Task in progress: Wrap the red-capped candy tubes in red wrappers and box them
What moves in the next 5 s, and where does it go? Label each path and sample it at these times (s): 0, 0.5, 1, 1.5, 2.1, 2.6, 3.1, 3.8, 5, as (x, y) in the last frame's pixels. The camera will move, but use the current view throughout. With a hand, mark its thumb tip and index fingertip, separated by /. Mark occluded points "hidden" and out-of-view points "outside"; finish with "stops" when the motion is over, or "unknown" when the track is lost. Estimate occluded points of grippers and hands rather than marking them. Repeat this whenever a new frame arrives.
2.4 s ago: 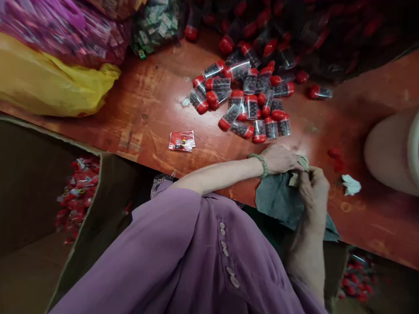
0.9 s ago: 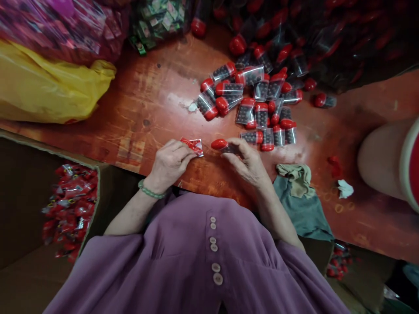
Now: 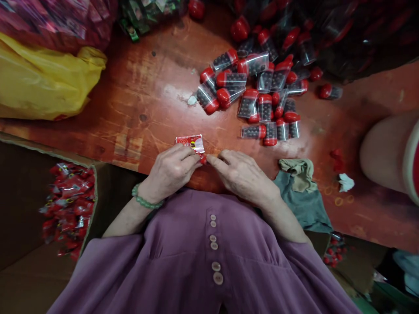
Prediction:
red-capped candy tube: (215, 160) (210, 165) (212, 155) (208, 152) (205, 149) (204, 146) (206, 141) (205, 142) hidden
red printed wrapper: (198, 156) (195, 165) (192, 144) (190, 141) (189, 138) (183, 131) (185, 123) (192, 133) hidden
left hand: (202, 163)/(200, 161) (206, 168)/(205, 166) (196, 152)/(200, 158) (198, 147)/(200, 150) (197, 138)/(199, 138) (194, 129)/(194, 136) (200, 124)/(203, 133) (205, 133)/(211, 136) unknown
right hand: (219, 167)/(208, 159) (211, 172)/(199, 156) (212, 158)/(204, 143) (209, 156)/(202, 141) (204, 157)/(202, 137) (206, 151)/(202, 140) (207, 143)/(208, 138) (203, 150)/(209, 143) (196, 151)/(193, 145)

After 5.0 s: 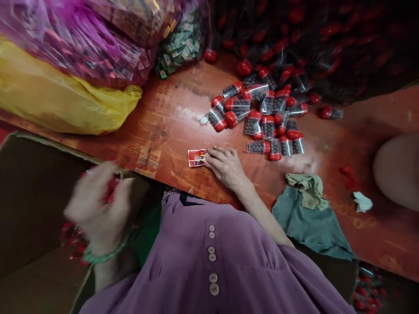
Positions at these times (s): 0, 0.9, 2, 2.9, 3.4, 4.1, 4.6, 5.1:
red-capped candy tube: (252, 123) (252, 123) (226, 172) (224, 179) (223, 180) (216, 176) (203, 162) (198, 157)
red printed wrapper: (198, 158) (202, 156) (202, 159) (205, 174) (206, 176) (196, 163) (188, 152) (181, 147)
right hand: (206, 163)/(203, 158) (246, 122)/(256, 121) (230, 171)/(221, 164) (223, 176)/(212, 170) (222, 176)/(210, 171) (217, 173)/(208, 167) (207, 169)/(198, 153) (201, 166)/(199, 158)

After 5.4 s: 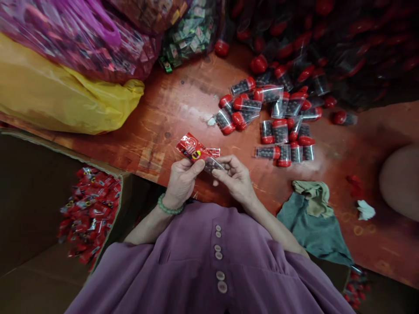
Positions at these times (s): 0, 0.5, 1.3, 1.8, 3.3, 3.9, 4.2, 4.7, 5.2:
red-capped candy tube: (209, 163) (206, 162) (188, 179) hidden hidden hidden hidden hidden hidden
red-capped candy tube: (267, 153) (267, 153) (267, 153) (267, 153) (256, 161) (245, 165) (228, 160) (237, 174) (230, 179)
red printed wrapper: (192, 149) (199, 154) (187, 179) hidden hidden hidden hidden hidden hidden
red printed wrapper: hidden hidden (207, 161) (207, 161) (210, 155) (209, 156) (207, 154) (208, 159) (208, 169)
left hand: (206, 161)/(208, 161) (204, 159)/(208, 163) (194, 188)/(196, 184) unknown
right hand: (211, 171)/(213, 165) (205, 172)/(213, 166) (190, 201)/(208, 191) (209, 172)/(209, 159) (254, 163)/(247, 154) (245, 170)/(242, 161) (226, 163)/(224, 156) (239, 173)/(233, 165) (232, 175)/(225, 172)

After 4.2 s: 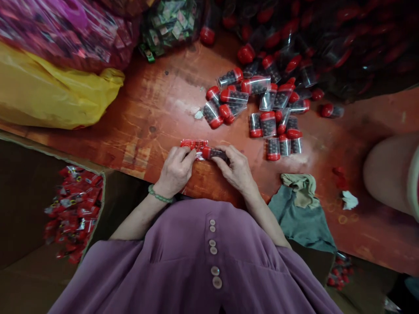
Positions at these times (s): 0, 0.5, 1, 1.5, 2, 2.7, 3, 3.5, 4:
red-capped candy tube: (215, 154) (223, 167) (216, 173) (213, 172) (212, 168) (206, 162) (212, 161) (208, 158) (204, 157)
red printed wrapper: (194, 148) (193, 153) (194, 163) (198, 170) (197, 165) (183, 148) (186, 144) (189, 141) (187, 139)
left hand: (194, 157)/(199, 151) (193, 159)/(197, 160) (192, 171)/(201, 170) (197, 175)/(205, 172) (201, 177)/(200, 161) (195, 158)/(193, 156) (198, 156)/(195, 154) (202, 155)/(199, 159) (196, 151)/(195, 156)
right hand: (213, 157)/(211, 150) (224, 166)/(219, 159) (218, 168)/(212, 166) (215, 168)/(211, 167) (211, 169)/(206, 161) (206, 171)/(198, 155) (208, 168)/(201, 154) (207, 165)/(202, 157) (199, 163)/(202, 163)

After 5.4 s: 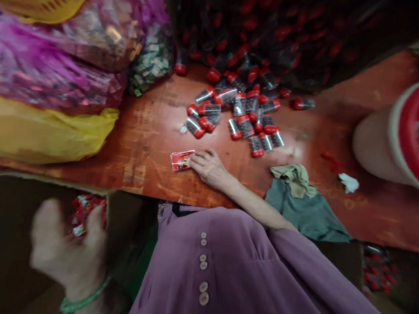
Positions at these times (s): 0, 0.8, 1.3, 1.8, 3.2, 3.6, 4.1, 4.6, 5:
red-capped candy tube: (277, 138) (262, 136) (253, 135) (246, 141) (212, 173) (204, 171) (203, 181) (201, 181) (201, 170)
red-capped candy tube: (256, 146) (256, 146) (226, 157) stops
red printed wrapper: (183, 160) (184, 157) (186, 156) (184, 155) (190, 170) (188, 174) (189, 182) (188, 182) (181, 168)
left hand: (113, 210)/(60, 193) (185, 166)/(188, 164) (186, 165)/(189, 163) (187, 164)/(190, 160) (192, 174)/(190, 173) (191, 176)/(190, 175) (196, 184)/(198, 182) (198, 184)/(200, 182) (186, 173)/(189, 173)
right hand: (192, 165)/(186, 163) (276, 130)/(280, 123) (247, 137)/(257, 123) (249, 145)/(249, 131) (209, 178)/(200, 166) (202, 177)/(193, 164) (199, 186)/(189, 177) (197, 189)/(186, 180) (196, 175)/(191, 164)

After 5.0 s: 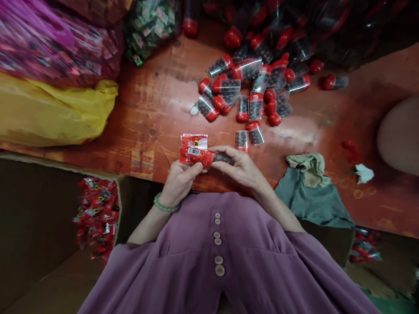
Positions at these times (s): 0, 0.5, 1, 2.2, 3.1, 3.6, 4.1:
red-capped candy tube: (217, 159) (214, 158) (214, 159) (203, 166) (201, 166) (198, 161) (197, 158)
red printed wrapper: (195, 155) (192, 151) (193, 152) (185, 155) (183, 154) (182, 150) (181, 145)
left hand: (203, 163)/(204, 161) (206, 153)/(204, 151) (210, 153)/(207, 149) (196, 166)/(198, 161) (194, 165)/(195, 159) (195, 159)/(196, 158) (193, 152)/(193, 149)
right hand: (212, 164)/(206, 151) (208, 163)/(203, 147) (208, 167)/(205, 150) (200, 174)/(198, 155) (196, 173)/(196, 153) (200, 170)/(197, 151) (198, 167)/(194, 146)

